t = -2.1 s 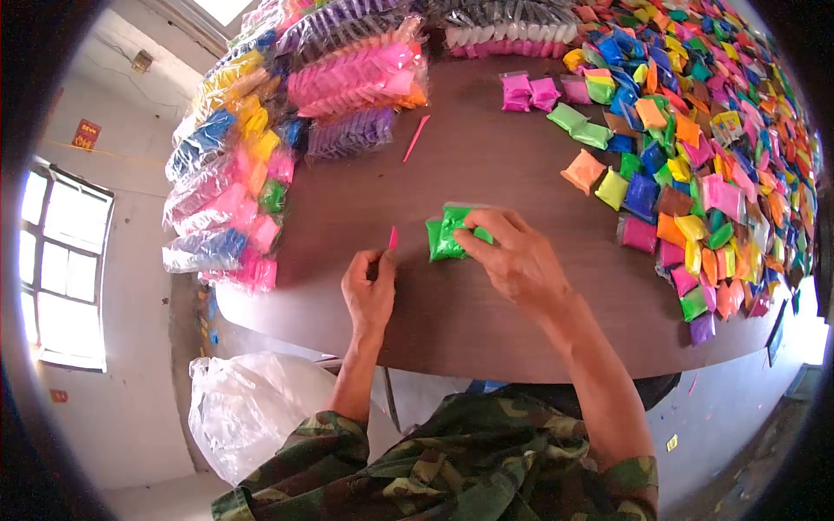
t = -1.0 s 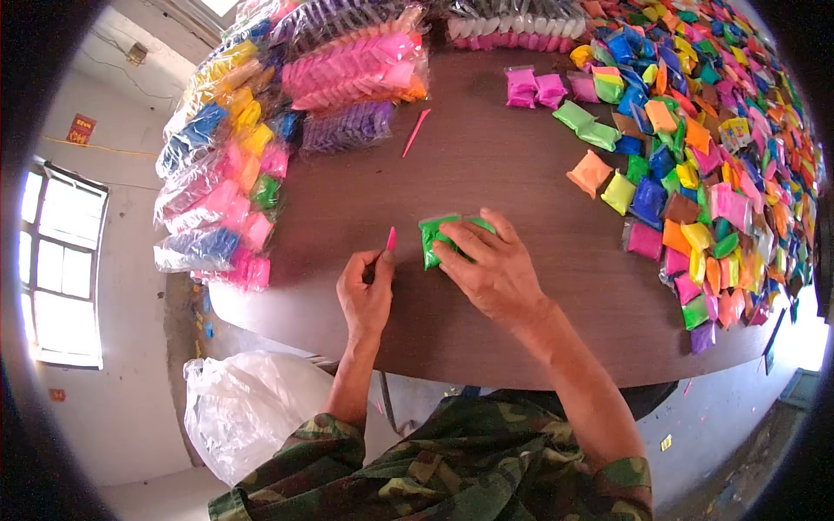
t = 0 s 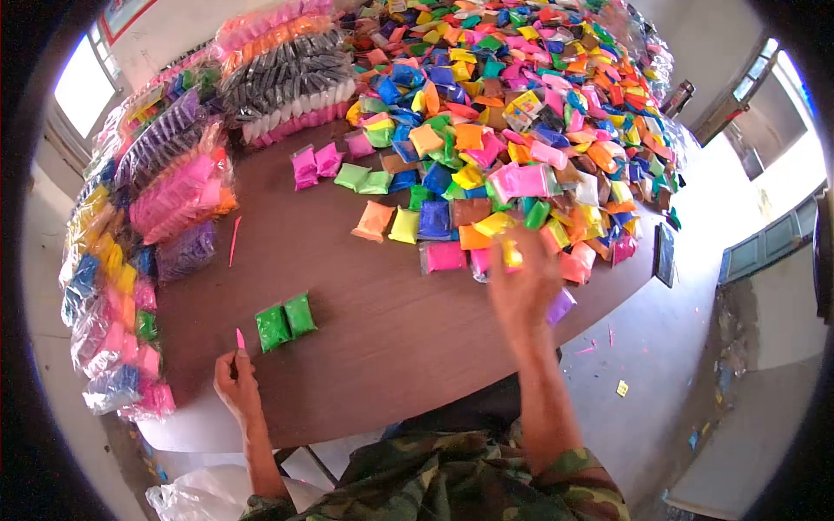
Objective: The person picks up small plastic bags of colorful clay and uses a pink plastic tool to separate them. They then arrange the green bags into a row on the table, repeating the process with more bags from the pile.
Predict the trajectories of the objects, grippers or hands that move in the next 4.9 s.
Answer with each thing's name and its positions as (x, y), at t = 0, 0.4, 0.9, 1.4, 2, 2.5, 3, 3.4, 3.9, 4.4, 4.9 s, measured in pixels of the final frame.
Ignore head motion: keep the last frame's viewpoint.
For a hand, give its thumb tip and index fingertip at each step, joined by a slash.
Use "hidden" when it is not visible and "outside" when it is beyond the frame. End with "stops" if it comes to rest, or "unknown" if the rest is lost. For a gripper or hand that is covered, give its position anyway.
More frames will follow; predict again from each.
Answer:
pink plastic tool: (240, 340) (241, 338) (242, 338) (241, 338) (240, 338) (240, 337) (242, 338) (242, 337) (242, 337) (258, 343) (412, 340)
green clay bag: (537, 214) (544, 213) (415, 336) (417, 349) (419, 358) (422, 370) (420, 358) (420, 359) (425, 361) stops
left hand: (239, 350)/(242, 354) (238, 351)/(240, 357) (242, 350)/(244, 356) (240, 348)/(243, 355) (238, 348)/(241, 354) (241, 349)/(244, 354) (242, 347)/(244, 354) (240, 348)/(243, 354) (242, 349)/(245, 357) (254, 358)/(255, 358) (399, 342)/(394, 338)
right hand: (492, 240)/(504, 233) (534, 213)/(549, 213) (433, 349)/(427, 337) (422, 384)/(417, 353) (406, 401)/(419, 356) (411, 404)/(420, 361) (403, 413)/(413, 367) (408, 404)/(412, 367) (413, 406)/(419, 363) (419, 397)/(421, 364) (419, 388)/(420, 362)

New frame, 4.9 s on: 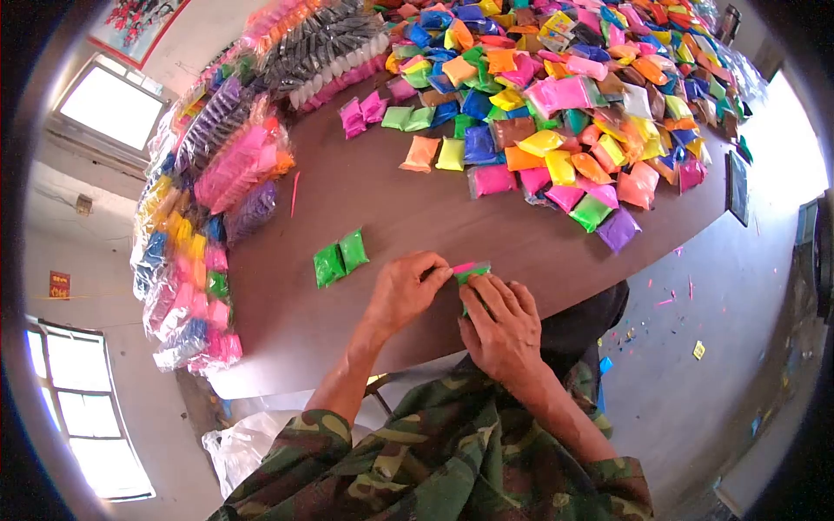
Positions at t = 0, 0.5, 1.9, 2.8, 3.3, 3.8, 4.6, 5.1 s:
pink plastic tool: (461, 268) (480, 263) (451, 277) (453, 305) (433, 287) (380, 310) (472, 295) (449, 288)
green clay bag: (473, 284) (473, 281) (475, 287) (470, 281) (469, 283) (451, 270) (473, 291) (471, 298)
left hand: (448, 271)/(444, 267) (467, 261)/(462, 258) (440, 287)/(434, 289) (450, 316)/(443, 316) (431, 301)/(423, 303) (374, 323)/(368, 325) (460, 304)/(452, 305) (439, 300)/(433, 301)
right hand: (466, 319)/(465, 289) (468, 319)/(467, 290) (474, 314)/(476, 292) (470, 314)/(477, 286) (471, 308)/(477, 283) (458, 292)/(452, 268) (483, 302)/(490, 291) (480, 310)/(483, 281)

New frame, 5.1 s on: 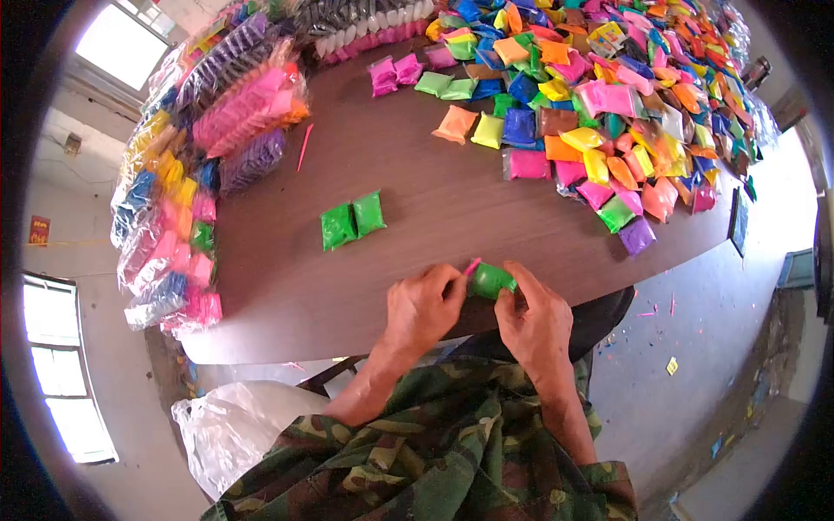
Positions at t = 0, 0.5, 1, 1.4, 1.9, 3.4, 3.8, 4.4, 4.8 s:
pink plastic tool: (472, 267) (468, 272) (471, 278) (379, 276) (351, 276) stops
green clay bag: (491, 280) (493, 280) (497, 281) (469, 250) (365, 207) (363, 214) stops
green clay bag: hidden hidden hidden hidden hidden (529, 57) (529, 57) (527, 59) (510, 103)
left hand: (459, 278)/(452, 278) (459, 282)/(449, 285) (461, 290)/(453, 291) (374, 289)/(368, 292) (346, 291)/(341, 294) stops
right hand: (503, 293)/(510, 264) (501, 296)/(514, 276) (502, 296)/(517, 276) (474, 266)/(482, 247) (369, 221)/(356, 206) (519, 159)/(522, 144) (604, 132)/(601, 120) (534, 83)/(543, 69) (538, 113)/(539, 107)

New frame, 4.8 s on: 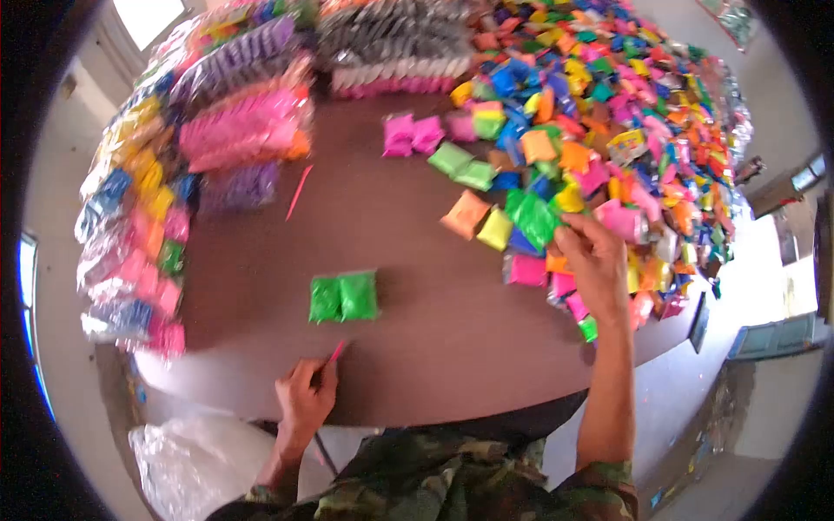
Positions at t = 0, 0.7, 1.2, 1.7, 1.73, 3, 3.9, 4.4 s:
pink plastic tool: (338, 352) (338, 349) (338, 347) (390, 365) (400, 363) (479, 346) (482, 349) (440, 349)
green clay bag: (534, 218) (463, 353) (459, 349) (469, 361) (469, 360) (472, 376) (473, 379) (480, 380)
left hand: (329, 362)/(324, 365) (329, 360)/(323, 363) (332, 361)/(325, 364) (381, 376)/(374, 372) (389, 374)/(383, 371) (467, 348)/(464, 343) (469, 351)/(465, 347) (428, 356)/(422, 352)
right hand: (558, 233)/(557, 224) (472, 327)/(471, 299) (441, 391)/(461, 349) (457, 391)/(465, 362) (454, 392)/(461, 365) (457, 398)/(466, 395) (458, 400)/(466, 391) (462, 403)/(469, 385)

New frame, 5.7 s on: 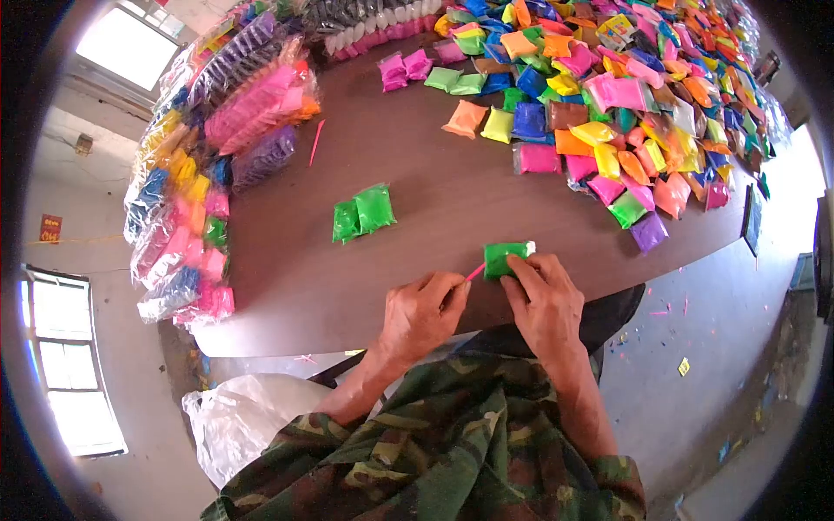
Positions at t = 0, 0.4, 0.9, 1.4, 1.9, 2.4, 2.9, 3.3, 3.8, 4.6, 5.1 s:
pink plastic tool: (474, 272) (451, 259) (447, 262) (406, 264) (362, 270) (357, 262) (357, 264) (358, 266) (361, 270) (359, 266) (359, 262)
green clay bag: (507, 259) (508, 254) (508, 250) (517, 237) (486, 211) (411, 196) stops
green clay bag: hidden hidden hidden hidden hidden hidden hidden (511, 13) (522, 27) (521, 26) (510, 238)
left hand: (464, 287)/(460, 282) (451, 272)/(443, 274) (440, 277)/(434, 275) (400, 278)/(395, 279) (360, 282)/(353, 283) (353, 277)/(347, 276) (351, 278)/(346, 279) (353, 279)/(349, 280) (354, 282)/(351, 284) (352, 278)/(349, 278) (355, 274)/(351, 276)
right hand: (510, 280)/(513, 260) (506, 273)/(516, 258) (508, 270)/(515, 257) (480, 298)/(507, 246) (489, 244)/(477, 224) (425, 219)/(407, 208) (420, 219)/(407, 208) (468, 130)/(460, 112) (542, 25)/(530, 13) (537, 43)/(539, 44) (523, 244)/(532, 232)

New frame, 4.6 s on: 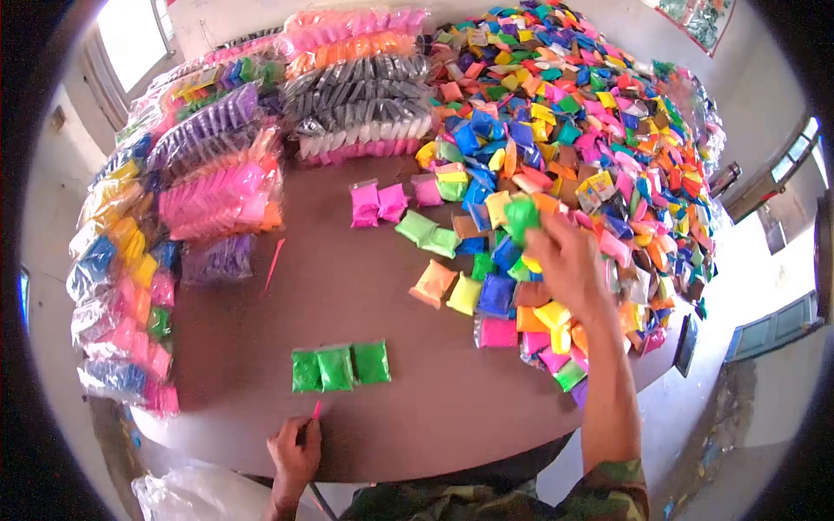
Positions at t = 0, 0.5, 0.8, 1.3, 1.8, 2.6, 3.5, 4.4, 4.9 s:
pink plastic tool: (317, 410) (317, 407) (317, 407) (318, 407) (318, 408) (318, 407) (318, 407) (439, 429) (459, 411)
green clay bag: (523, 219) (469, 414) (480, 423) (477, 410) (479, 414) (478, 415) (474, 421) (472, 442) (476, 443)
left hand: (310, 421)/(308, 421) (314, 418)/(309, 418) (313, 418)/(308, 418) (315, 418)/(311, 419) (314, 419)/(309, 418) (314, 418)/(310, 417) (316, 419)/(310, 418) (426, 438)/(422, 432) (446, 416)/(442, 413)
right hand: (531, 234)/(530, 229) (477, 412)/(483, 396) (481, 428)/(496, 397) (453, 444)/(468, 409) (450, 445)/(468, 410) (460, 440)/(477, 407) (468, 442)/(477, 417) (461, 456)/(458, 443) (467, 454)/(466, 443)

